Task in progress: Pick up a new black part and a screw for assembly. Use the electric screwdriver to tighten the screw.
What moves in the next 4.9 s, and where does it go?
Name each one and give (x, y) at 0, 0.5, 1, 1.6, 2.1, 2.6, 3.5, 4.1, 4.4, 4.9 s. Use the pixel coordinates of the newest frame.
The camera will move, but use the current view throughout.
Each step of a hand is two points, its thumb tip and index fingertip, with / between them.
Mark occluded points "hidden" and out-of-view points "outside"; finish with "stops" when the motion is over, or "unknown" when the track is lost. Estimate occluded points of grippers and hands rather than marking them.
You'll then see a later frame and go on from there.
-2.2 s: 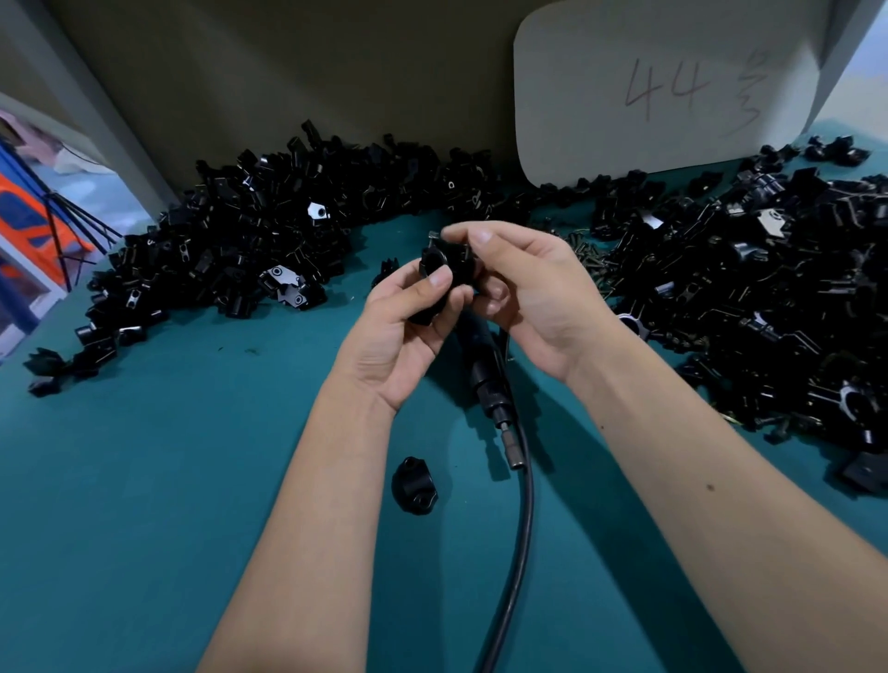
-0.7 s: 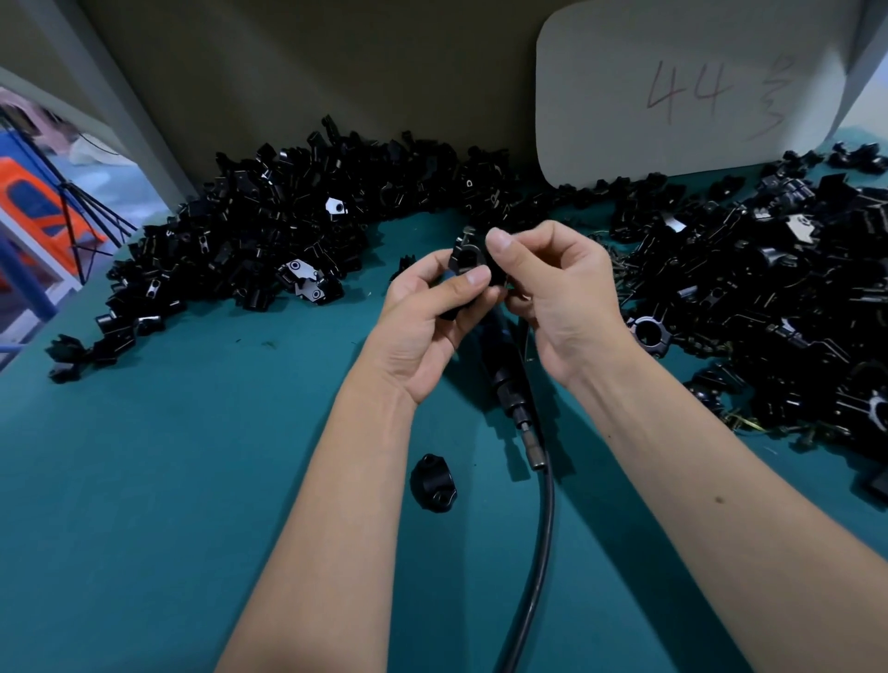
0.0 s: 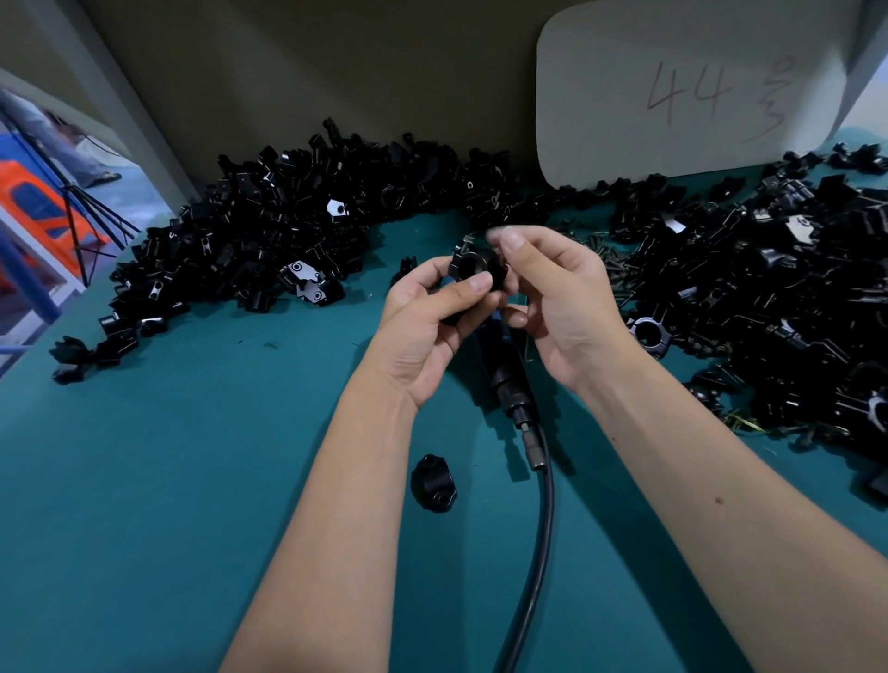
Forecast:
black ring clamp assembly: (476, 269) (473, 276) (485, 276) (481, 290) (473, 278) (462, 284) (409, 297) (445, 315) (456, 324) (462, 334)
blue electric screwdriver: (501, 358) (501, 358) (501, 358) (501, 358) (501, 358) (501, 358) (491, 351) (584, 204) (647, 184) (655, 180)
left hand: (487, 281)/(482, 266) (471, 273)/(480, 268) (482, 272)/(492, 259) (489, 292)/(480, 275) (473, 275)/(471, 271) (450, 257)/(458, 270) (409, 268)/(400, 284) (451, 287)/(439, 305) (464, 300)/(446, 313) (477, 317)/(452, 326)
right hand: (499, 245)/(496, 255) (494, 248)/(506, 267) (501, 246)/(496, 236) (493, 264)/(496, 273) (503, 238)/(508, 261) (461, 283)/(476, 278) (452, 299)/(514, 283) (610, 127)/(577, 171) (686, 85)/(632, 141) (663, 101)/(639, 156)

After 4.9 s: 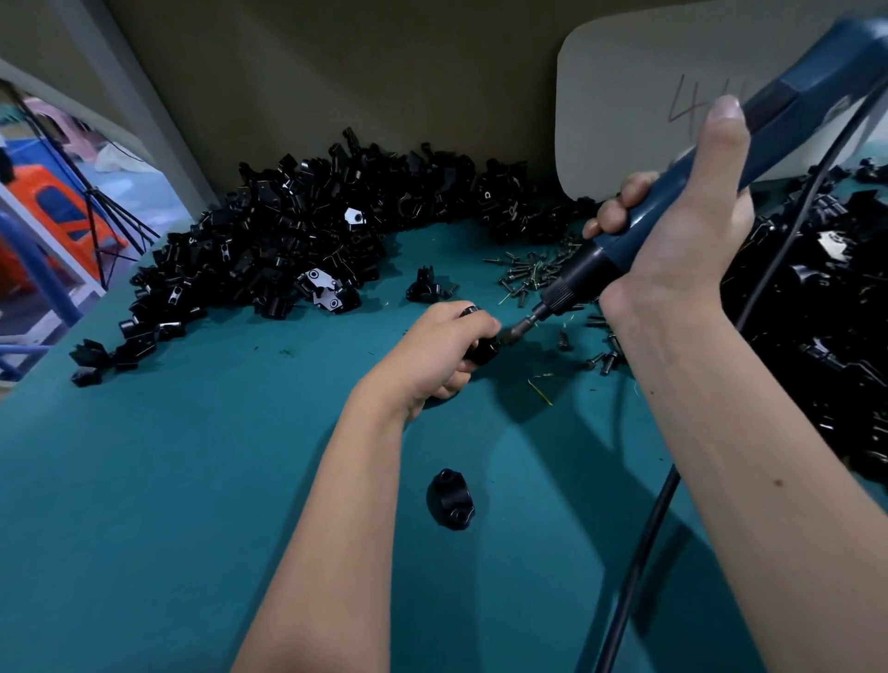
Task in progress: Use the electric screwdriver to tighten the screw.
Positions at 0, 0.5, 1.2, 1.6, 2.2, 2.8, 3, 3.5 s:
black ring clamp assembly: (480, 346) (482, 347) (482, 348) (486, 349) (464, 304) (483, 330) stops
blue electric screwdriver: (687, 194) (692, 196) (686, 200) (688, 201) (716, 206) (712, 219) stops
left hand: (496, 328)/(470, 337) (497, 331)/(473, 338) (499, 327)/(482, 344) (501, 331)/(479, 340) (481, 298)/(454, 320) (530, 334)/(465, 339) (531, 332)/(466, 339) (518, 327)/(469, 336)
right hand: (696, 115)/(669, 170) (703, 128)/(668, 178) (705, 136)/(666, 181) (708, 138)/(670, 185) (744, 140)/(700, 183) (760, 142)/(698, 196) (760, 138)/(696, 191) (765, 146)/(700, 200)

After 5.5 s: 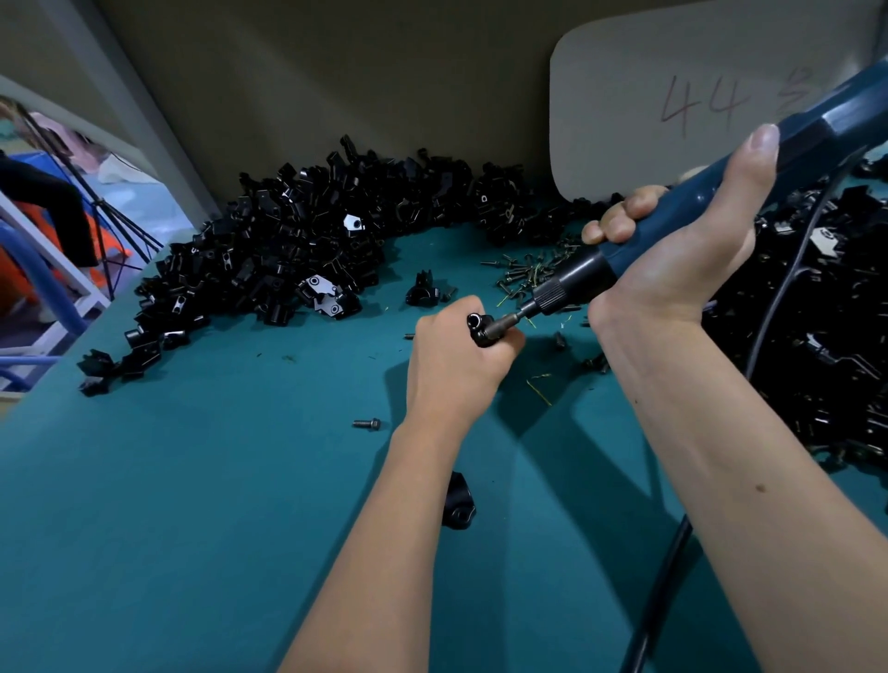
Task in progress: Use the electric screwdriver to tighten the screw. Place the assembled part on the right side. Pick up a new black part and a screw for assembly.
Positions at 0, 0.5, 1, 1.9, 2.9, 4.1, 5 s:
black ring clamp assembly: (480, 330) (473, 320) (397, 306) (474, 302) hidden hidden hidden
blue electric screwdriver: hidden hidden (658, 197) (533, 349) stops
black clamp body: (423, 290) (423, 290) (423, 290) (423, 290) (423, 290) (423, 290) (421, 321)
left hand: (511, 332)/(477, 343) (498, 311)/(460, 328) (405, 279)/(393, 312) (427, 242)/(460, 281) (655, 233)/(667, 249) (481, 243)/(489, 216) (437, 335)/(428, 302)

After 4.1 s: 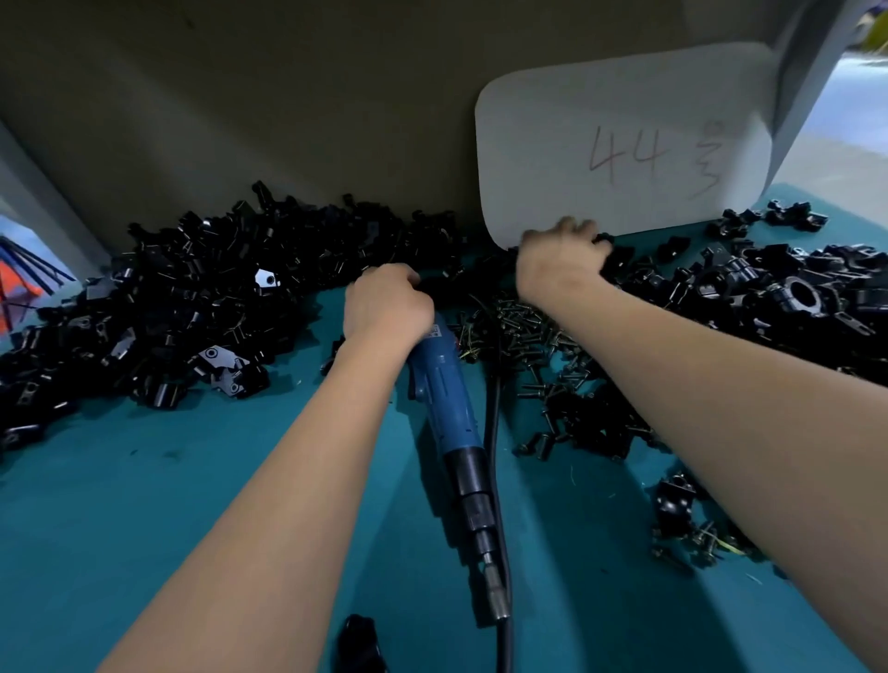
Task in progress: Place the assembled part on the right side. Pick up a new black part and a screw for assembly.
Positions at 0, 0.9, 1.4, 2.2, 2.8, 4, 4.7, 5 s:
black clamp body: (334, 357) (335, 401) (378, 386) (374, 393) (379, 388) (377, 405) (386, 410) (386, 410)
black clamp cap: hidden (447, 344) (446, 339) (414, 352) (390, 367) (387, 369) (399, 372) (398, 372)
left hand: (406, 304)/(416, 271) (355, 417)/(342, 379) (398, 411)/(367, 389) (359, 390)/(379, 369) (383, 394)/(379, 363) (376, 383)/(386, 377) (387, 381)/(385, 377) (387, 380)/(386, 379)
right hand: (541, 280)/(547, 255) (444, 307)/(421, 303) (440, 329)/(438, 329) (414, 379)/(403, 335) (402, 394)/(395, 357) (394, 386)/(382, 344) (551, 332)/(538, 334) (551, 324)/(529, 348)

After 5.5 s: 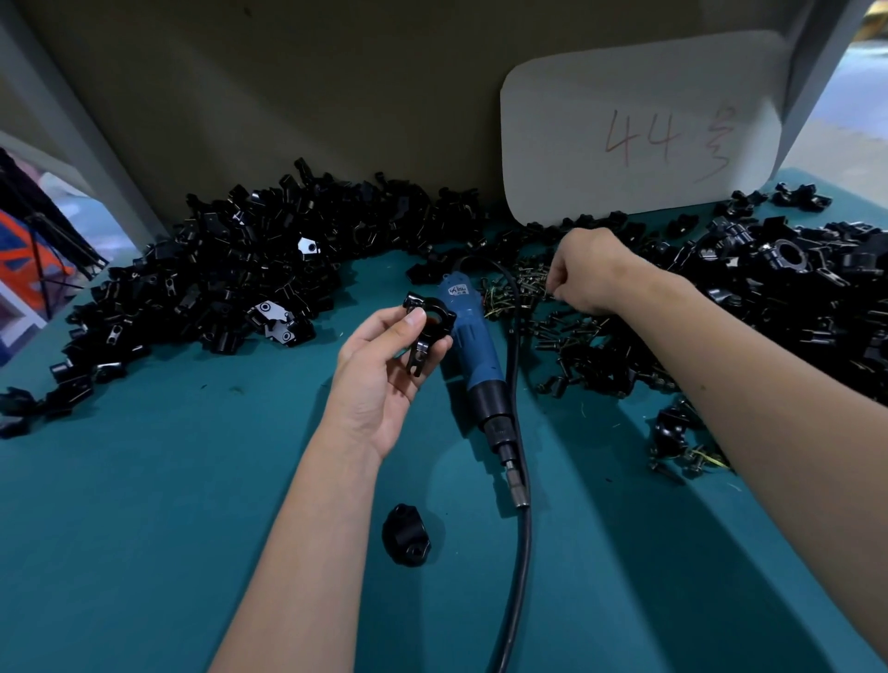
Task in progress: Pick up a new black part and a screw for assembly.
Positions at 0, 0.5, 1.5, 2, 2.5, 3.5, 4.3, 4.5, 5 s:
black clamp body: (423, 341) (423, 341) (425, 340) (419, 342) (438, 354) (410, 341) (433, 346) (434, 343) (414, 354)
black clamp cap: (434, 309) (435, 309) (434, 308) (425, 309) (442, 321) (419, 311) (440, 328) (440, 325) (424, 314)
small metal screw: hidden hidden (493, 258) (457, 291) (435, 310) (397, 299) (427, 313) (425, 312) (402, 303)
small metal screw: hidden hidden hidden hidden hidden (463, 313) (469, 328) (471, 324) (443, 306)
left hand: (427, 315)/(423, 313) (425, 316)/(421, 316) (424, 320)/(419, 317) (422, 321)/(415, 318) (449, 343)/(443, 328) (422, 324)/(410, 315) (464, 357)/(439, 338) (460, 356)/(436, 339) (435, 337)/(425, 317)
right hand: (569, 286)/(560, 296) (548, 324)/(549, 319) (501, 259)/(496, 270) (467, 285)/(466, 293) (442, 319)/(446, 312) (467, 289)/(475, 292) (456, 309)/(471, 305) (463, 303)/(477, 298) (448, 298)/(434, 306)

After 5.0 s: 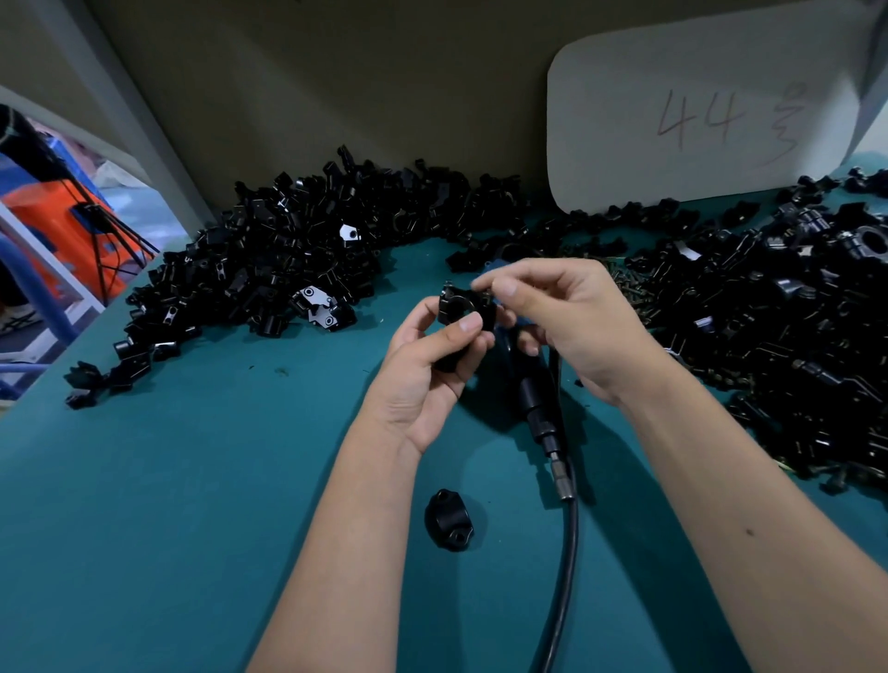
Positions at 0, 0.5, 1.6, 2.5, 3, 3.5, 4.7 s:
black clamp body: (459, 340) (465, 339) (474, 329) (471, 341) (460, 336) (463, 332) (455, 338)
small metal screw: (448, 289) (458, 290) (464, 285) (470, 295) (463, 291) (472, 285) (474, 292)
small metal screw: (490, 293) hidden hidden hidden (493, 307) hidden (500, 317)
left hand: (481, 323)/(470, 304) (490, 327)/(476, 307) (475, 301)/(475, 304) (483, 313)/(479, 317) (459, 306)/(472, 310) (470, 298)/(491, 303) (468, 301)/(481, 317)
right hand: (495, 285)/(481, 292) (484, 284)/(506, 300) (495, 284)/(498, 264) (498, 282)/(538, 329) (491, 297)/(512, 317) (498, 277)/(536, 315) (502, 304)/(528, 330)

